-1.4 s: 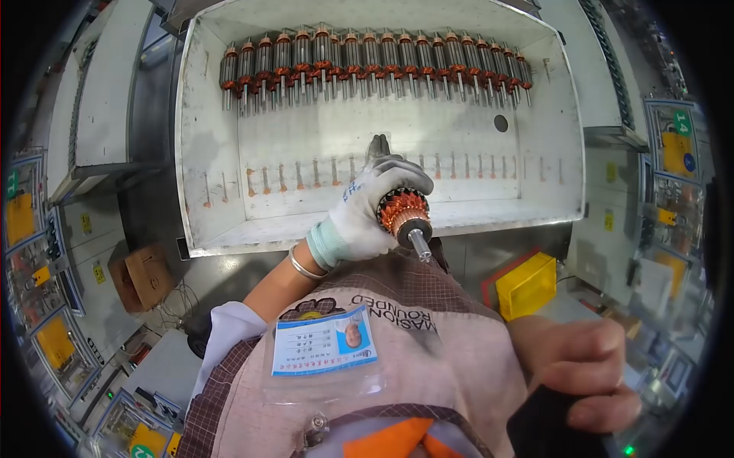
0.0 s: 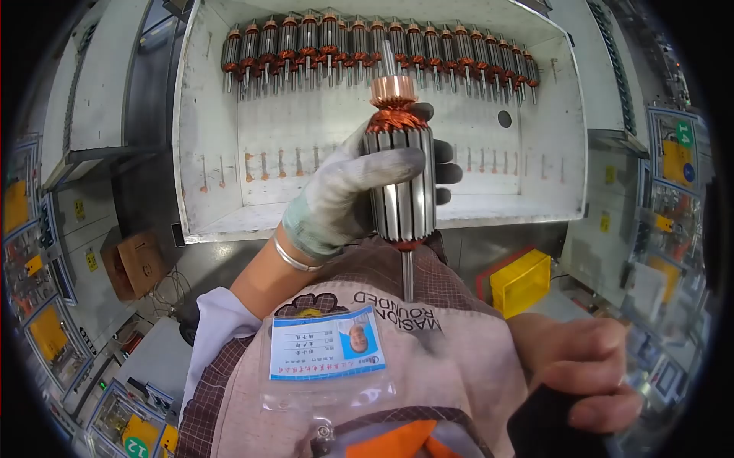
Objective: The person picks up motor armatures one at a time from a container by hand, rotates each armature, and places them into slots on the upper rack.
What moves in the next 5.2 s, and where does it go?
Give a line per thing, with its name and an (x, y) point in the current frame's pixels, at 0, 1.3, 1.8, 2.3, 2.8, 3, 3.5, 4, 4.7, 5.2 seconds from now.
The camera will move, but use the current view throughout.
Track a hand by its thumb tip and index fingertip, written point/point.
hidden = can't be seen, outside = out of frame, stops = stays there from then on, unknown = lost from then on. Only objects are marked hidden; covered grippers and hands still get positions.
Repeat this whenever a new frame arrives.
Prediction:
motor armature with copper windings: (401, 177) (414, 239) (413, 229) (403, 221) (407, 205) (417, 200) (426, 162) (425, 52) (567, 73) (483, 41)
black handheld device: (553, 428) (540, 440) (537, 422) (542, 414) (546, 406) (551, 406) (573, 386) (606, 304) (639, 174) (634, 168)
left hand: (414, 165)/(424, 119) (421, 227)/(428, 167) (422, 218)/(424, 172) (428, 218)/(414, 165) (428, 206)/(415, 155) (407, 197)/(427, 157) (414, 200)/(432, 144) (398, 158)/(419, 131) (488, 122)/(466, 103) (458, 48)/(432, 30)
right hand: (554, 407)/(577, 410) (542, 425)/(569, 423) (541, 412)/(564, 409) unknown

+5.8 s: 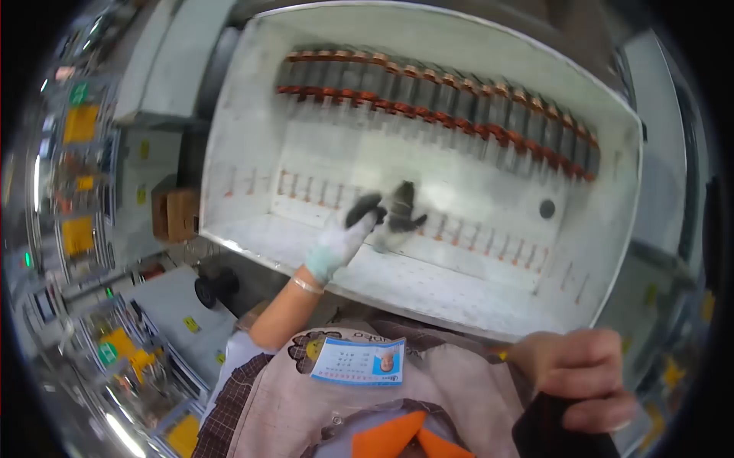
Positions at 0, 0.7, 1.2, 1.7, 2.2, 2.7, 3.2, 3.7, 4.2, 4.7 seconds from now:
black handheld device: (556, 433) (100, 408) (44, 288) (43, 249) (42, 242) (41, 191) (44, 191) (44, 202) (44, 207) (44, 210)
left hand: (374, 213)/(379, 199) (193, 340)/(192, 333) (136, 282)/(139, 278) (124, 251)/(127, 248) (126, 245)/(129, 245) (174, 255)/(180, 258) (151, 239)/(157, 242) (157, 246)/(163, 248) stops
right hand: (580, 424)/(569, 413) (99, 408)/(98, 402) (43, 284)/(44, 280) (43, 246)/(44, 243) (42, 242)/(43, 238) (42, 191)/(43, 187) (46, 192)/(46, 187) (44, 203)/(46, 198) (44, 208)/(46, 203) (45, 211)/(46, 206)

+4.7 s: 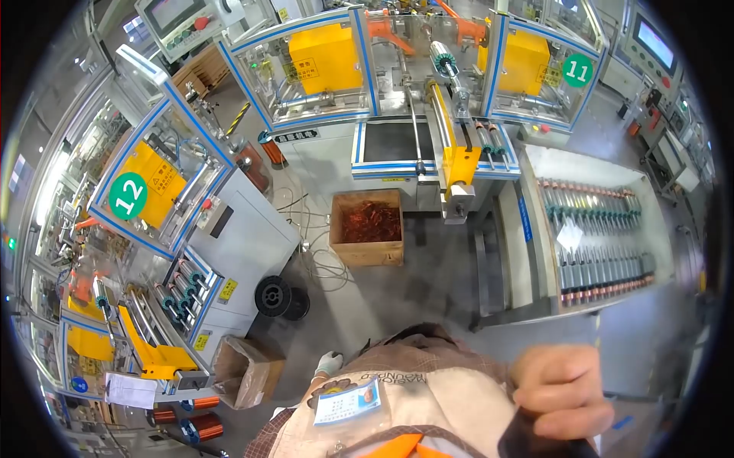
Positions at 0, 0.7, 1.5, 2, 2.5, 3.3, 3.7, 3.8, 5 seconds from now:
black handheld device: (539, 441) (518, 442) (512, 441) (507, 450) (496, 455) (490, 457) (493, 455) (493, 454) (484, 456)
right hand: (531, 421)/(546, 416) (506, 422)/(524, 420) (504, 424)/(520, 422) (504, 435)/(515, 429) (491, 436)/(506, 432) (478, 433)/(501, 433) (482, 431)/(502, 432) (482, 432)/(503, 431) (472, 430)/(493, 431)

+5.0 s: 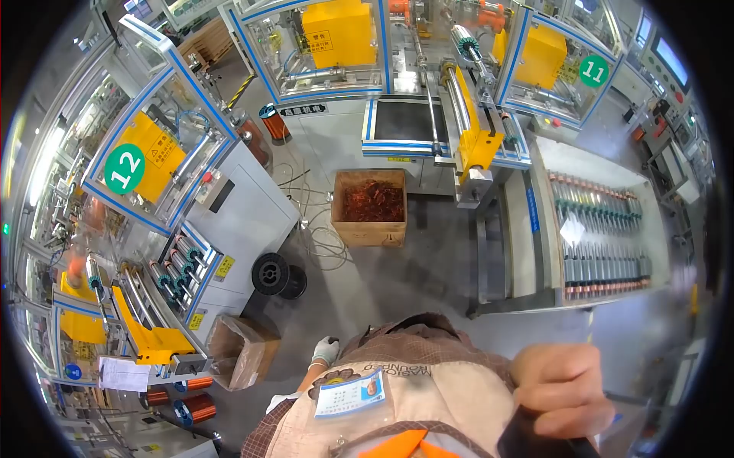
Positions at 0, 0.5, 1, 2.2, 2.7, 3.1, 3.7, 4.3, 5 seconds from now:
black handheld device: (539, 441) (536, 443) (535, 448) (539, 452) (543, 456) (538, 451) (535, 446) (529, 443) (515, 449)
right hand: (530, 415)/(543, 415) (529, 423)/(544, 420) (529, 429)/(543, 426) (542, 440)/(552, 427) (532, 457)/(561, 440) (540, 440)/(550, 423) (537, 425)/(548, 417) (543, 436)/(542, 418) (524, 438)/(533, 423)

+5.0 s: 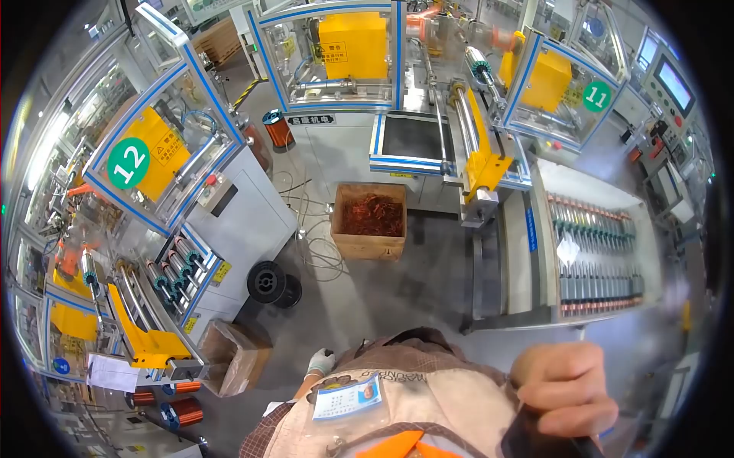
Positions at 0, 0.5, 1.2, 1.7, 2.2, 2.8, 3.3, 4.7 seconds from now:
black handheld device: (542, 440) (543, 442) (542, 443) (538, 448) (528, 454) outside outside (527, 455)
right hand: (552, 428)/(554, 418) (558, 435)/(553, 422) (568, 440)/(554, 423) (547, 436)/(548, 425) (541, 446)/(537, 436) outside/(529, 442) outside/(518, 453) (544, 452)/(538, 429)

